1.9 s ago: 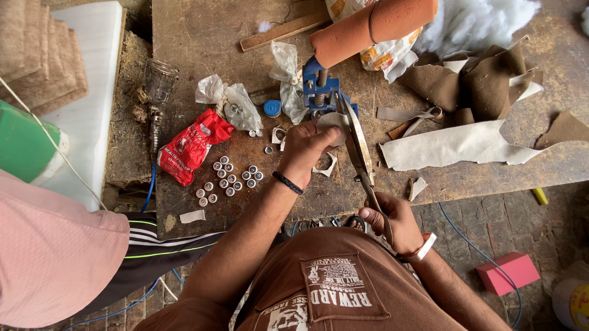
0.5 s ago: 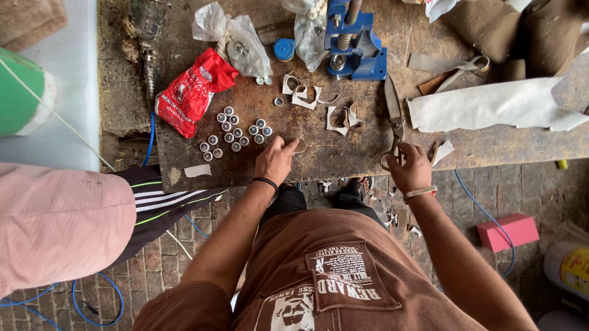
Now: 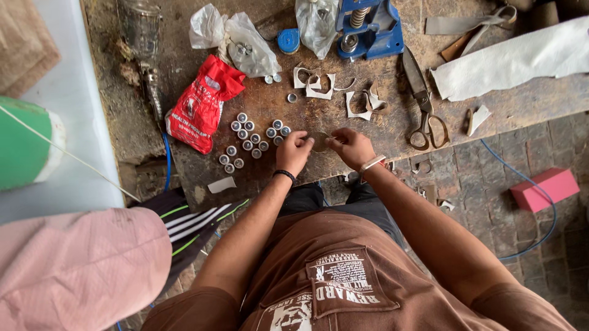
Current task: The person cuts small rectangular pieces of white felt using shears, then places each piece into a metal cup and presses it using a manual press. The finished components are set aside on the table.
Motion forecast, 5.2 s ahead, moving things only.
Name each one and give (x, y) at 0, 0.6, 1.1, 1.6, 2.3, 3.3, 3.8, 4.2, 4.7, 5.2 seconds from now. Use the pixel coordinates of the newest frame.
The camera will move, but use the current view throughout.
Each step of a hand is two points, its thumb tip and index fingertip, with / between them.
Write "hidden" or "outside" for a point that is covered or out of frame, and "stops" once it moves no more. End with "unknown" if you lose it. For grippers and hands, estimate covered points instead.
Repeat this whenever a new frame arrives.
round felt button cover: (318, 141) (310, 148) (318, 111) (336, 82) (342, 102) (335, 129) (343, 126) (345, 124) (342, 117) (341, 115)
small metal button shell: (292, 97) (292, 97) (292, 97) (292, 97) (312, 57) (333, 130) (341, 127) (344, 124) hidden hidden
left hand: (315, 137)/(307, 131) (288, 81)/(289, 76) outside outside (316, 57)/(314, 49) (336, 128)/(331, 117) (342, 125)/(343, 117) (346, 122)/(342, 119) (342, 119)/(341, 115) (340, 117)/(342, 110)
right hand: (322, 139)/(330, 131) (315, 145)/(319, 148) (327, 102)/(329, 108) (344, 75)/(345, 81) (350, 99)/(351, 101) (338, 126)/(342, 125) (346, 127)/(349, 126) (346, 124)/(350, 124) (342, 118)/(349, 119) (341, 117)/(348, 117)

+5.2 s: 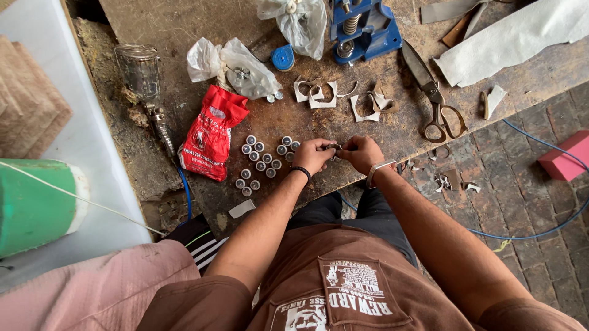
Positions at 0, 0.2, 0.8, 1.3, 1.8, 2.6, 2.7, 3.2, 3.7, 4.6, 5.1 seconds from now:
round felt button cover: (335, 149) (338, 143) (344, 130) (354, 138) (354, 159) (337, 165) (337, 166) (344, 162) (351, 158) (349, 141) (333, 139)
small metal button shell: hidden hidden (345, 129) (355, 137) (355, 159) hidden hidden hidden hidden hidden hidden
left hand: (335, 150)/(335, 142) (338, 145)/(337, 140) (345, 134)/(346, 127) (352, 138)/(353, 133) (348, 157)/(351, 151) (334, 163)/(334, 165) (336, 166)/(338, 160) (344, 163)/(339, 160) (351, 157)/(348, 151) (347, 142)/(341, 139) (333, 140)/(327, 139)
right hand: (334, 153)/(342, 151) (337, 147)/(345, 145) (344, 129)/(349, 128) (357, 140)/(353, 131) (355, 159)/(361, 151) (336, 169)/(337, 164) (332, 170)/(332, 163) (342, 154)/(351, 145) (354, 156)/(356, 151) (349, 140)/(341, 130) (334, 136)/(325, 135)

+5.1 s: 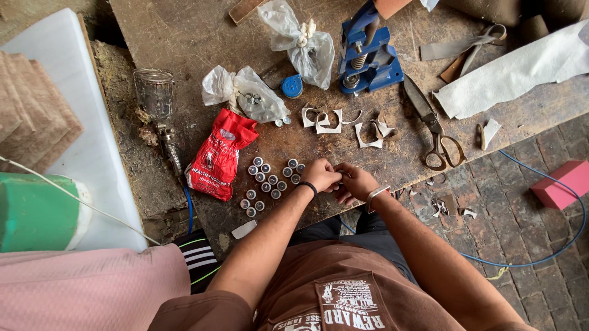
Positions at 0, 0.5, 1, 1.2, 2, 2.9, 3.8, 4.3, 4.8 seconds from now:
round felt button cover: (339, 176) (347, 157) (352, 159) (341, 162) (361, 159) (534, 111) outside outside outside
small metal button back: (279, 122) (279, 122) (279, 122) (279, 122) (279, 115) (489, 28) hidden hidden hidden
left hand: (339, 175)/(333, 174) (343, 162)/(341, 160) (348, 161)/(342, 158) (339, 163)/(336, 162) (281, 110)/(277, 114) (499, 16)/(489, 17) outside/(584, 100) outside outside
right hand: (341, 174)/(332, 171) (345, 160)/(340, 153) (347, 160)/(341, 152) (339, 161)/(335, 155) (359, 156)/(354, 150) (533, 109)/(514, 108) outside outside outside

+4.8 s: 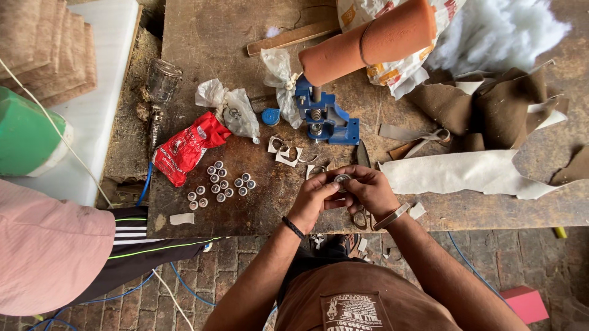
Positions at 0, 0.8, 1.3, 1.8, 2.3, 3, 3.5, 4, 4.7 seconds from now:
round felt button cover: (341, 181) (335, 183) (328, 182) (332, 181) (306, 140) hidden hidden hidden hidden
metal die cup: (341, 182) (335, 184) (328, 183) (332, 182) (306, 141) (285, 94) (300, 82) (307, 79) (295, 84)
orange padded press lever: (366, 44) (366, 44) (366, 44) (366, 44) (366, 44) (366, 44) (369, 47) (371, 41) outside
left hand: (335, 184)/(343, 172) (331, 185)/(339, 173) (327, 178)/(334, 172) (332, 179)/(337, 179) (309, 142)/(307, 131) (294, 98)/(286, 86) (307, 87)/(301, 77) (315, 83)/(309, 74) (301, 84)/(294, 81)
right hand: (345, 179)/(336, 174) (337, 185)/(333, 173) (343, 189)/(334, 172) (333, 198)/(331, 168) (325, 166)/(330, 137) outside (363, 8)/(371, 25) (375, 14)/(379, 25) outside

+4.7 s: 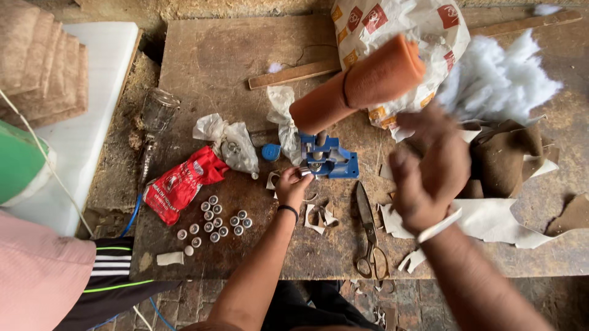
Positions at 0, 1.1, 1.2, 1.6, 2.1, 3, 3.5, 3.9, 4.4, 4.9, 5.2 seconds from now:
large metal shears: (370, 232) (370, 232) (370, 232) (370, 232) (370, 232) (384, 227) (370, 242) (396, 314) (367, 279) (362, 266) (361, 256)
round felt button cover: hidden hidden hidden hidden (258, 216) (228, 189) stops
metal die cup: (305, 172) (288, 217) (285, 220) (284, 225) (283, 227) stops
long white felt strip: (479, 219) (479, 219) (479, 219) (479, 219) (479, 219) (479, 219) (479, 219) (447, 216) (424, 220) (408, 217) (407, 217)
left hand: (311, 173)/(304, 168) (283, 213)/(296, 221) (284, 217)/(285, 220) (282, 228)/(281, 215) (259, 220)/(259, 207) (236, 200)/(238, 192) (312, 241)/(314, 236) (392, 232)/(375, 225) (372, 236)/(360, 224) (355, 235)/(336, 217) (356, 236)/(338, 216)
right hand: (397, 158)/(399, 138) (314, 217)/(313, 210) (318, 220)/(319, 219) (307, 222)/(314, 218) (275, 223)/(277, 221) (358, 260)/(367, 241) (368, 271)/(379, 281) outside (402, 325)/(399, 326) (383, 301)/(390, 312) (381, 291)/(384, 298)

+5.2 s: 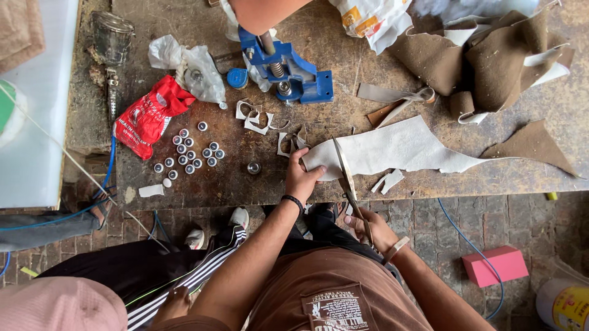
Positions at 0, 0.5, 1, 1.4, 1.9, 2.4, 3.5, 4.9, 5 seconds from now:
large metal shears: (351, 191) (344, 181) (335, 176) (334, 171) (285, 150) (213, 128) (235, 127) (145, 135) (132, 136)
long white felt strip: (391, 147) (387, 147) (384, 129) stops
small rectangular white felt piece: hidden (318, 168) (311, 178) (223, 139) (77, 85) (184, 148) (90, 109) (59, 123) (57, 126)
left hand: (326, 166)/(308, 146) (320, 175)/(302, 154) (312, 185)/(313, 170) (222, 141)/(209, 131) (43, 80)/(64, 72) (183, 152)/(173, 131) (81, 105)/(89, 105) (54, 125)/(64, 127) (52, 127)/(60, 128)
right hand: (344, 216)/(350, 224) (338, 202)/(344, 213) (335, 196)/(343, 209) (336, 184)/(347, 199) (287, 164)/(298, 178) (211, 156)/(223, 166) (238, 144)/(254, 150) (156, 168)/(181, 164) (142, 169)/(169, 164)

